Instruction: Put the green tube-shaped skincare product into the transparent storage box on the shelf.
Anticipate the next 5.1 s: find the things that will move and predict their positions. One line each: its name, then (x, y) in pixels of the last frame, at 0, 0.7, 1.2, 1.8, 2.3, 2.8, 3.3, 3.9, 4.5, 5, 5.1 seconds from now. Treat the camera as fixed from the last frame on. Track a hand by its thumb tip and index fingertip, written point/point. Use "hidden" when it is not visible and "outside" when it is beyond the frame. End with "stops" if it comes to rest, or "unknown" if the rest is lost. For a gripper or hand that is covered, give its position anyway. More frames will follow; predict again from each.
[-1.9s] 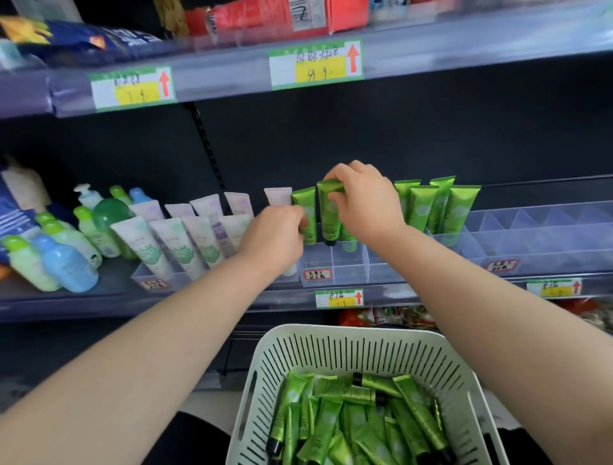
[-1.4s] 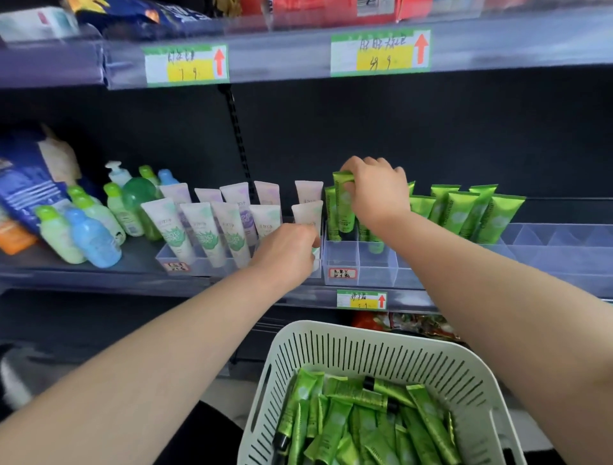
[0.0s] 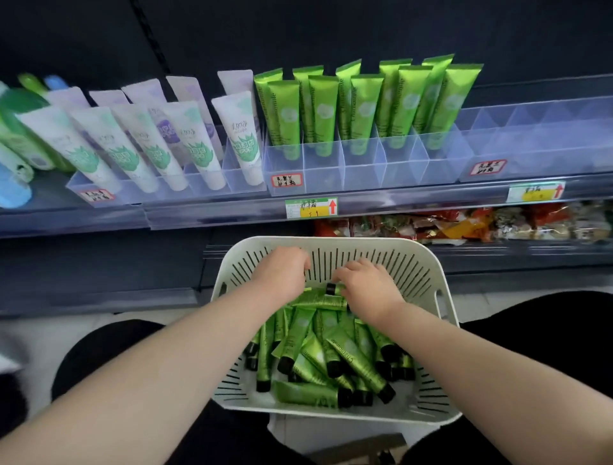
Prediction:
green tube with black cap: (297, 336) (296, 337) (304, 322) (316, 288) (405, 126) (459, 100) (445, 113) stops
green tube with black cap: (356, 362) (367, 367) (357, 318) (364, 284) (461, 158) (516, 104) (486, 95) (457, 125) (466, 122) stops
green tube with black cap: (387, 313) (387, 313) (387, 313) (387, 313) (387, 313) (387, 313) (387, 313) (387, 313) (387, 313) (387, 313) (369, 305)
left hand: (296, 272)/(307, 265) (286, 318)/(295, 316) (291, 331)/(289, 309) (328, 279)/(318, 283) (422, 97)/(400, 85) (463, 68)/(467, 62) (436, 73)/(439, 60) (410, 104)/(419, 91) (336, 250)/(342, 246) (313, 299)/(316, 291) (311, 301)/(314, 293)
right hand: (345, 284)/(331, 274) (340, 345)/(340, 325) (345, 300)/(341, 288) (355, 266)/(352, 255) (464, 124)/(461, 108) (531, 62)/(525, 53) (505, 55)/(500, 44) (473, 92)/(468, 69) (389, 270)/(374, 254) (388, 312)/(379, 288) (384, 313)/(377, 286)

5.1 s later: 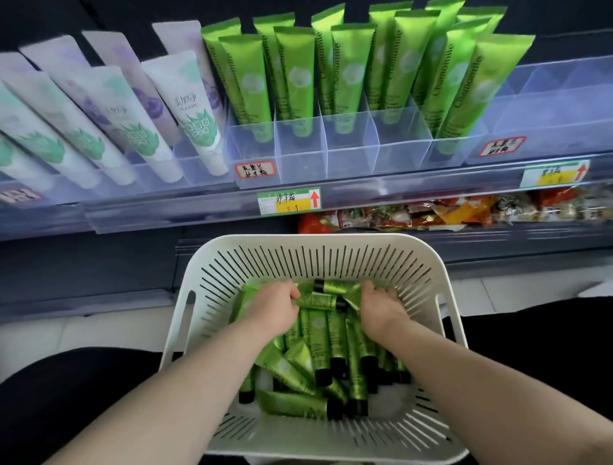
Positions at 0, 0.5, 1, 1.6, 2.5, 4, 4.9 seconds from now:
green tube with black cap: (315, 301) (320, 301) (321, 311) (313, 284) (415, 72) (395, 80) (395, 80)
green tube with black cap: (360, 303) (359, 313) (362, 305) (378, 262) (487, 137) (422, 110) (431, 94)
left hand: (296, 304)/(299, 294) (280, 311)/(301, 280) (284, 311)/(298, 302) (325, 262)/(317, 259) (421, 18)/(426, 8) (338, 90)/(361, 73) (295, 262)/(311, 253)
right hand: (377, 314)/(368, 282) (352, 286)/(354, 277) (355, 279)/(356, 263) (375, 242)/(374, 222) (526, 88)/(515, 55) (455, 62)/(430, 22) (377, 282)/(358, 263)

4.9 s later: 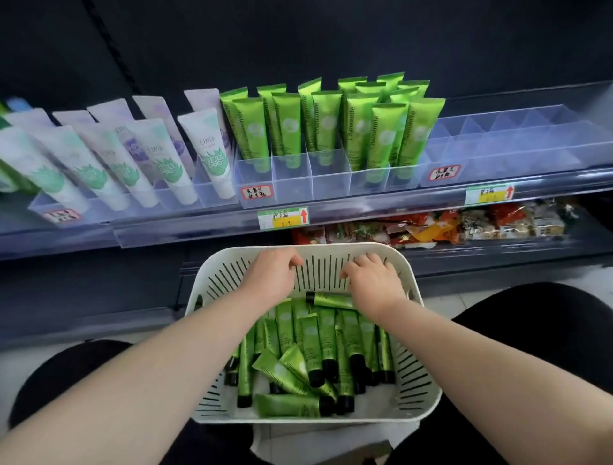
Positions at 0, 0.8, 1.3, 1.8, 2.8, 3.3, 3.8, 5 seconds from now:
green tube with black cap: (311, 347) (311, 347) (311, 347) (312, 355) (318, 130) (333, 130) (325, 133) (318, 135)
green tube with black cap: (352, 340) (346, 344) (343, 325) (348, 295) (377, 172) (379, 158) (360, 135) (340, 140)
left hand: (289, 267)/(302, 261) (290, 311)/(297, 304) (296, 321)/(296, 307) (315, 334)/(295, 312) (315, 106)/(315, 89) (326, 101)/(327, 88) (302, 94)/(312, 74) (289, 173)/(308, 160)
right hand: (357, 284)/(342, 269) (343, 347)/(350, 312) (338, 305)/(341, 295) (345, 279)/(345, 273) (385, 142)/(376, 121) (390, 126)/(379, 108) (372, 102)/(364, 82) (361, 162)/(342, 132)

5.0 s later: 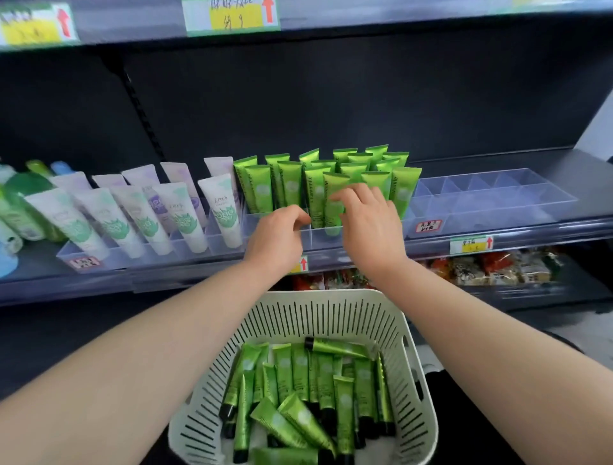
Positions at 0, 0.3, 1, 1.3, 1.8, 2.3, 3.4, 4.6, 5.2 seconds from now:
green tube with black cap: (306, 422) (306, 422) (306, 422) (305, 421) (318, 435) (299, 326) (289, 195) (283, 197) (283, 197)
green tube with black cap: (345, 417) (345, 417) (345, 417) (343, 414) (345, 373) (347, 320) (344, 228) (297, 211) (299, 206)
left hand: (291, 228)/(308, 217) (294, 289)/(308, 281) (275, 376)/(287, 368) (280, 380)/(292, 372) (296, 405)/(294, 399) (296, 296)/(302, 296) (282, 163)/(289, 165) (254, 201)/(268, 192) (264, 266)/(277, 258)
right hand: (353, 219)/(336, 195) (348, 302)/(335, 283) (354, 392)/(343, 366) (341, 384)/(337, 368) (344, 350)/(337, 339) (347, 298)/(339, 284) (346, 204)/(333, 193) (306, 191)/(288, 173) (327, 272)/(311, 260)

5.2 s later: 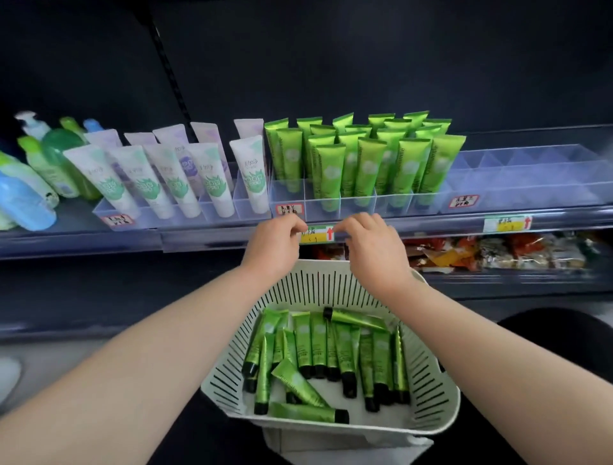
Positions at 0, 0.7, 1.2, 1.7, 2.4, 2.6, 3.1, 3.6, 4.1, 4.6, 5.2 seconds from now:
green tube with black cap: (299, 383) (299, 383) (299, 383) (299, 383) (317, 357) (312, 331) (288, 179) (291, 163) (281, 165) (274, 162) (274, 162)
green tube with black cap: (346, 359) (346, 359) (343, 368) (343, 355) (352, 330) (348, 321) (348, 230) (347, 198) (321, 175) (291, 159) (290, 172)
left hand: (292, 232)/(305, 225) (297, 319)/(304, 313) (290, 332)/(299, 326) (277, 351)/(287, 353) (308, 346)/(306, 334) (313, 310)/(313, 308) (275, 150)/(278, 138) (280, 137)/(289, 128) (258, 135)/(272, 123) (237, 155)/(260, 146) (246, 166)/(268, 154)
right hand: (356, 242)/(340, 228) (347, 358)/(336, 343) (341, 360)/(343, 327) (342, 340)/(338, 324) (347, 319)/(344, 309) (344, 304)/(341, 292) (343, 203)/(334, 191) (343, 173)/(334, 162) (318, 143)/(311, 130) (288, 125)/(282, 114) (301, 142)/(286, 126)

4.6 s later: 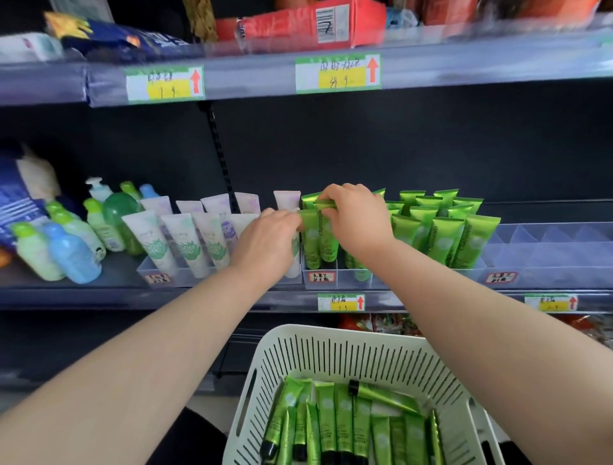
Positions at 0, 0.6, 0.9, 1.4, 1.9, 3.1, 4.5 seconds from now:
green tube with black cap: (328, 232) (325, 243) (332, 199) stops
transparent divided storage box: (391, 268) (391, 268) (391, 268) (388, 272) (388, 269) (383, 226) (386, 221)
transparent divided storage box: (554, 254) (554, 254) (554, 254) (554, 254) (554, 254) (554, 254) (470, 259)
left hand: (278, 229)/(300, 220) (285, 238)/(306, 227) (309, 260)/(327, 248) (353, 300)/(350, 260) (368, 293)/(356, 255) (367, 249)/(353, 216) (351, 265)/(355, 242)
right hand: (327, 204)/(322, 193) (337, 217)/(323, 202) (378, 257)/(365, 243) (425, 297)/(435, 261) (423, 291)/(439, 257) (404, 242)/(419, 217) (404, 253)/(398, 239)

